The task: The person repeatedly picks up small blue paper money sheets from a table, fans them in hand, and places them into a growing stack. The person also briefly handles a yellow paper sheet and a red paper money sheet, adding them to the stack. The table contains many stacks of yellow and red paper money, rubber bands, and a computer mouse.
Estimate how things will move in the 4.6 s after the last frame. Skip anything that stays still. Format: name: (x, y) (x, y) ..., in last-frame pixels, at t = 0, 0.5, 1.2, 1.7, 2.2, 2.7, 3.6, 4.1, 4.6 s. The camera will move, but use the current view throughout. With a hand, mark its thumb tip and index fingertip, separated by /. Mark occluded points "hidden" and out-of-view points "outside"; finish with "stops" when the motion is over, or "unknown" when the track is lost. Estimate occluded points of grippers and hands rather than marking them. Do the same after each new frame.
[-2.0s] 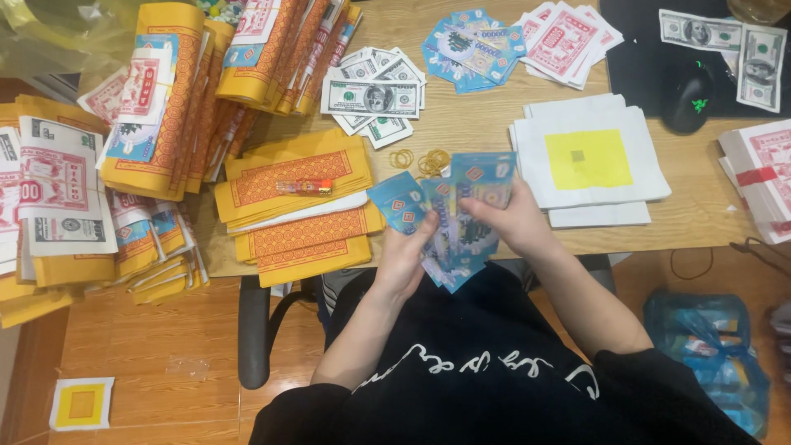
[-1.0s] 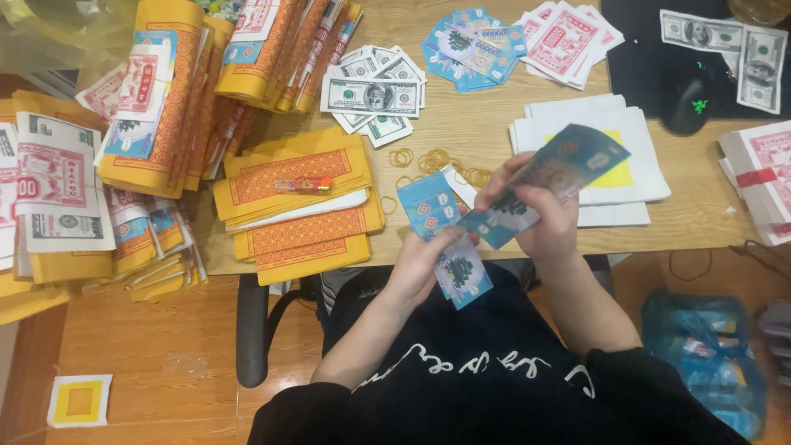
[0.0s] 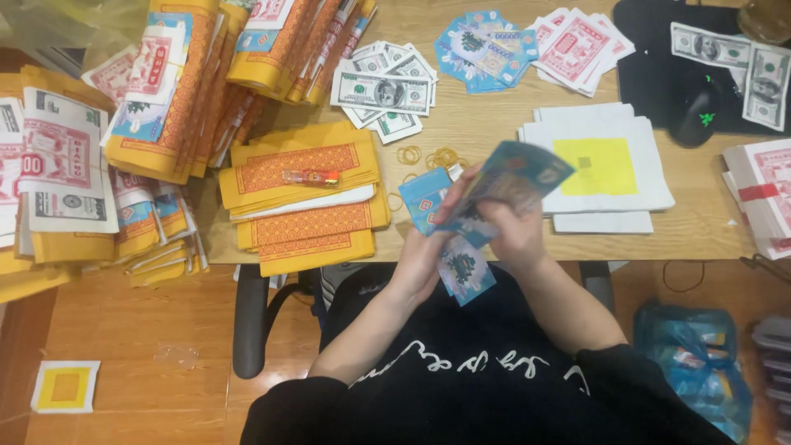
stack of blue paper money: (447, 237) (435, 235) (433, 234) (412, 212) (425, 212) (419, 212) (423, 217) (423, 221) (435, 225)
small batch of blue paper money: (504, 192) (514, 165) (513, 173) (467, 136) (479, 50) (486, 47) stops
small batch of blue paper money: hidden hidden hidden hidden hidden (452, 211) (489, 216) (494, 208) (494, 208)
left hand: (466, 212)/(463, 193) (475, 244)/(461, 215) (469, 239)/(454, 213) (424, 195)/(421, 185) (422, 188)/(436, 182) (426, 191)/(432, 183) (440, 201)/(436, 194) (437, 196)/(441, 188) (476, 223)/(462, 205)
right hand: (468, 206)/(455, 180) (494, 163)/(486, 134) (496, 166)/(490, 149) (484, 124)/(484, 117) (510, 45)/(511, 43) (441, 195)/(441, 172) (472, 204)/(491, 161) (473, 185)/(485, 170) (471, 196)/(478, 180)

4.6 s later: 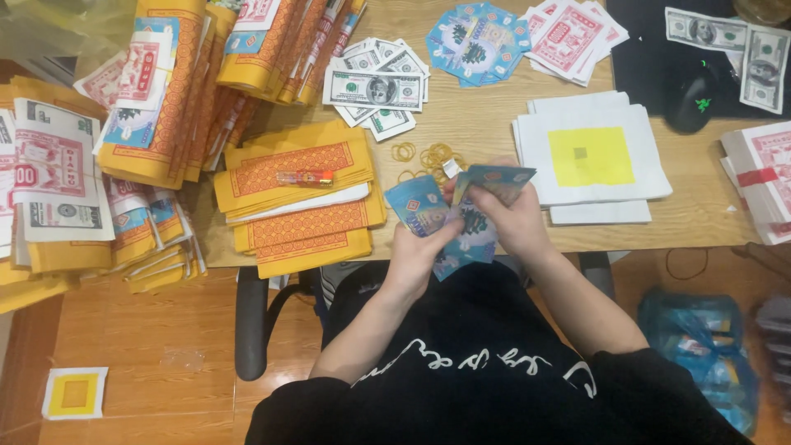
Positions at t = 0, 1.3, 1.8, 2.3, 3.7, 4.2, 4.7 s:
stack of blue paper money: (429, 222) (421, 218) (336, 207) (393, 206) (407, 215) stops
small batch of blue paper money: (484, 204) (514, 200) (408, 198) (494, 29) (484, 47) stops
small batch of blue paper money: hidden hidden hidden hidden (449, 234) (457, 232) (458, 220)
left hand: (470, 219)/(456, 202) (444, 224)/(438, 199) (381, 192)/(350, 178) (397, 188)/(406, 177) (438, 216)/(429, 199) (427, 208)/(426, 199) (448, 214)/(435, 201)
right hand: (464, 193)/(471, 176) (480, 215)/(466, 174) (458, 202)/(448, 190) (512, 45)/(512, 46) (456, 225)/(456, 205) (442, 216)/(448, 192) (451, 222)/(458, 197)

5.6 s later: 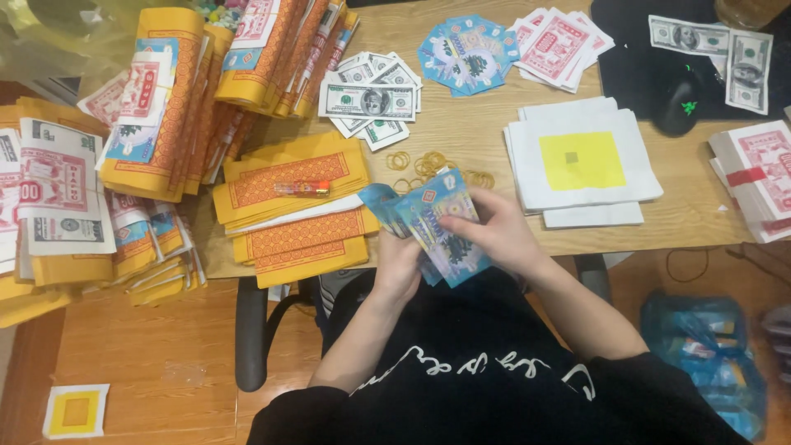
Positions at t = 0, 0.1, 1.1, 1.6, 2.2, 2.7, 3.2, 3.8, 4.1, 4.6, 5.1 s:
stack of blue paper money: (393, 219) (393, 216) (412, 219) (427, 229) (433, 233) (426, 228) (412, 225) (375, 207) (398, 210) (401, 214) (412, 219)
small batch of blue paper money: (447, 227) (452, 222) (466, 215) (484, 215) (509, 184) (508, 181) (503, 190) (455, 127) (478, 32) (466, 56) (466, 56)
left hand: (444, 219)/(430, 197) (445, 221)/(430, 196) (443, 209)/(438, 199) (452, 218)/(444, 205) (475, 250)/(462, 226) (467, 244)/(454, 222) (446, 224)/(433, 210) (398, 196)/(396, 187) (408, 199)/(416, 186) (422, 207)/(414, 194) (415, 203)/(426, 197)
right hand: (437, 225)/(443, 195) (439, 220)/(446, 193) (455, 195)/(467, 169) (473, 196)/(482, 189) (517, 164)/(490, 154) (511, 183)/(487, 155) (499, 186)/(480, 165) (496, 93)/(495, 98) (524, 20)/(530, 23) (449, 133)/(440, 128) (470, 176)/(476, 173)

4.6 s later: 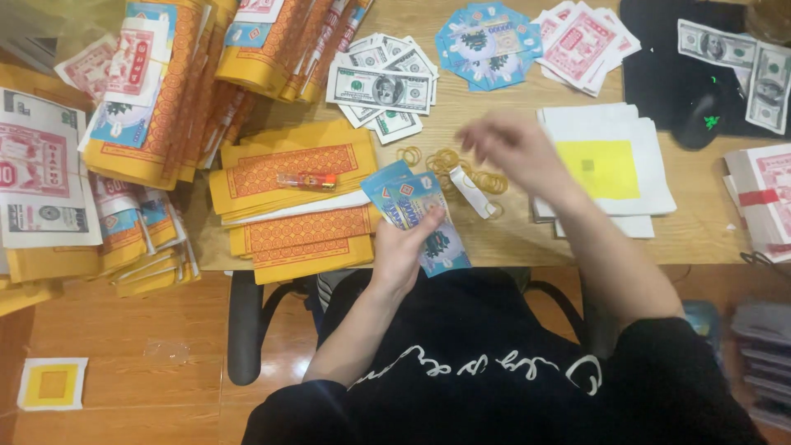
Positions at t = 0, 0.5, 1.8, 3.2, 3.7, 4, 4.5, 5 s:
stack of blue paper money: (417, 218) (429, 224) (414, 225) (448, 240) (454, 247) (455, 249) (455, 249) (446, 244)
small batch of blue paper money: hidden (514, 197) (475, 239) (566, 205) (535, 238) (529, 229) (525, 233) (525, 235)
left hand: (440, 212)/(431, 196) (435, 208)/(444, 201) (465, 233)/(450, 212) (475, 243)/(470, 223) (485, 257)/(478, 230) (486, 253)/(478, 231) (483, 252)/(477, 230) (476, 247)/(465, 229)
right hand: (475, 135)/(465, 128) (497, 185)/(505, 182) (464, 243)/(471, 194) (533, 214)/(529, 175) (502, 267)/(491, 199) (479, 239)/(475, 201) (482, 248)/(472, 215) (478, 245)/(467, 217)

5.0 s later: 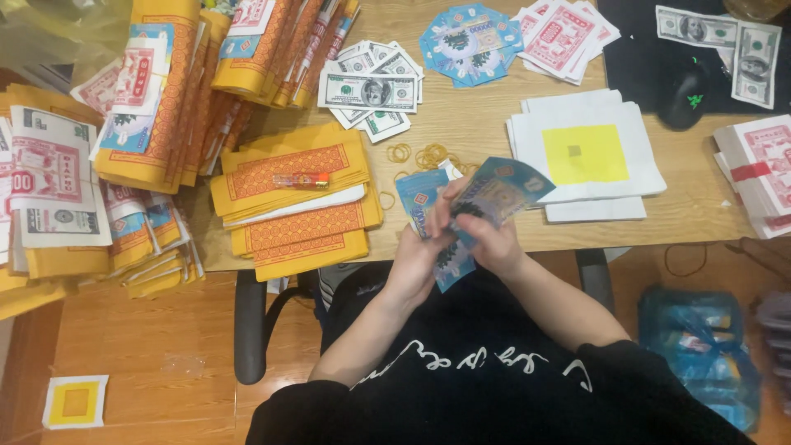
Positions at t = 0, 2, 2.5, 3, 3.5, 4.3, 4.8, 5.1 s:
stack of blue paper money: (431, 227) (410, 205) (436, 223) (414, 216) (422, 215) (416, 219) (428, 231) (443, 234)
small batch of blue paper money: (493, 203) (470, 35) (479, 51) stops
small batch of blue paper money: hidden hidden hidden (482, 245) (480, 212) (480, 216) (512, 211) (553, 195)
left hand: (460, 229)/(449, 212) (433, 203)/(434, 195) (446, 213)/(453, 207) (446, 226)/(435, 206) (452, 212)/(448, 202) (446, 213)/(438, 201) (453, 216)/(456, 207) (473, 250)/(468, 222)
right hand: (455, 221)/(444, 195) outside/(491, 14) (450, 226)/(453, 196) (470, 241)/(469, 230) (479, 200)/(485, 193) (472, 205)/(473, 191) (493, 204)/(488, 188) (528, 193)/(515, 178)

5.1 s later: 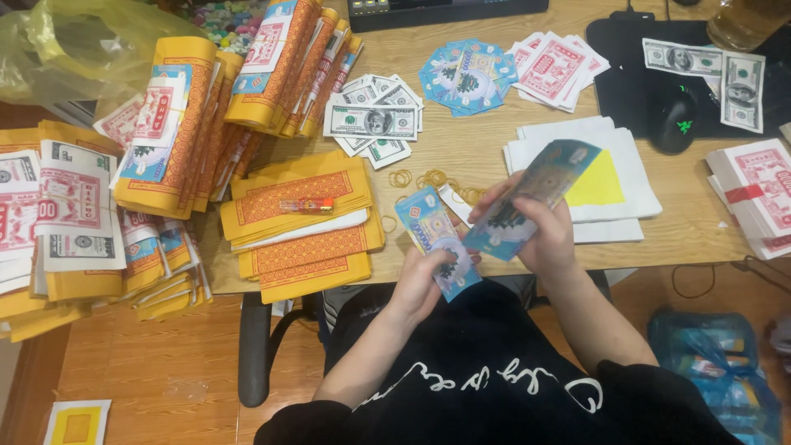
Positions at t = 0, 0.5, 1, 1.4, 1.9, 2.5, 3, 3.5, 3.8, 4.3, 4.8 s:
stack of blue paper money: (438, 242) (438, 244) (389, 230) (342, 220) (402, 229) (402, 228) (413, 228) (433, 234) (434, 240) (439, 228) (472, 79)
small batch of blue paper money: (531, 199) (490, 218) (450, 226) (423, 212) (473, 72) (465, 81) (465, 81) (465, 81) (465, 81) (465, 81) hidden
left hand: (466, 257)/(462, 231) (457, 247)/(456, 219) (398, 222)/(408, 208) (385, 217)/(356, 197) (415, 218)/(419, 211) (412, 217)/(420, 216) (426, 225)/(427, 221) (405, 215)/(441, 222) (435, 239)/(446, 241) (442, 258)/(449, 232) (379, 216)/(394, 194)
right hand: (514, 200)/(502, 187) (437, 236)/(434, 218) (440, 242)/(439, 266) (461, 212)/(454, 206) (498, 72)/(510, 86) (472, 176)/(471, 177) (474, 188)/(476, 176) (439, 219)/(437, 204) (447, 213)/(456, 163) (447, 193)/(434, 184) (507, 49)/(515, 34)

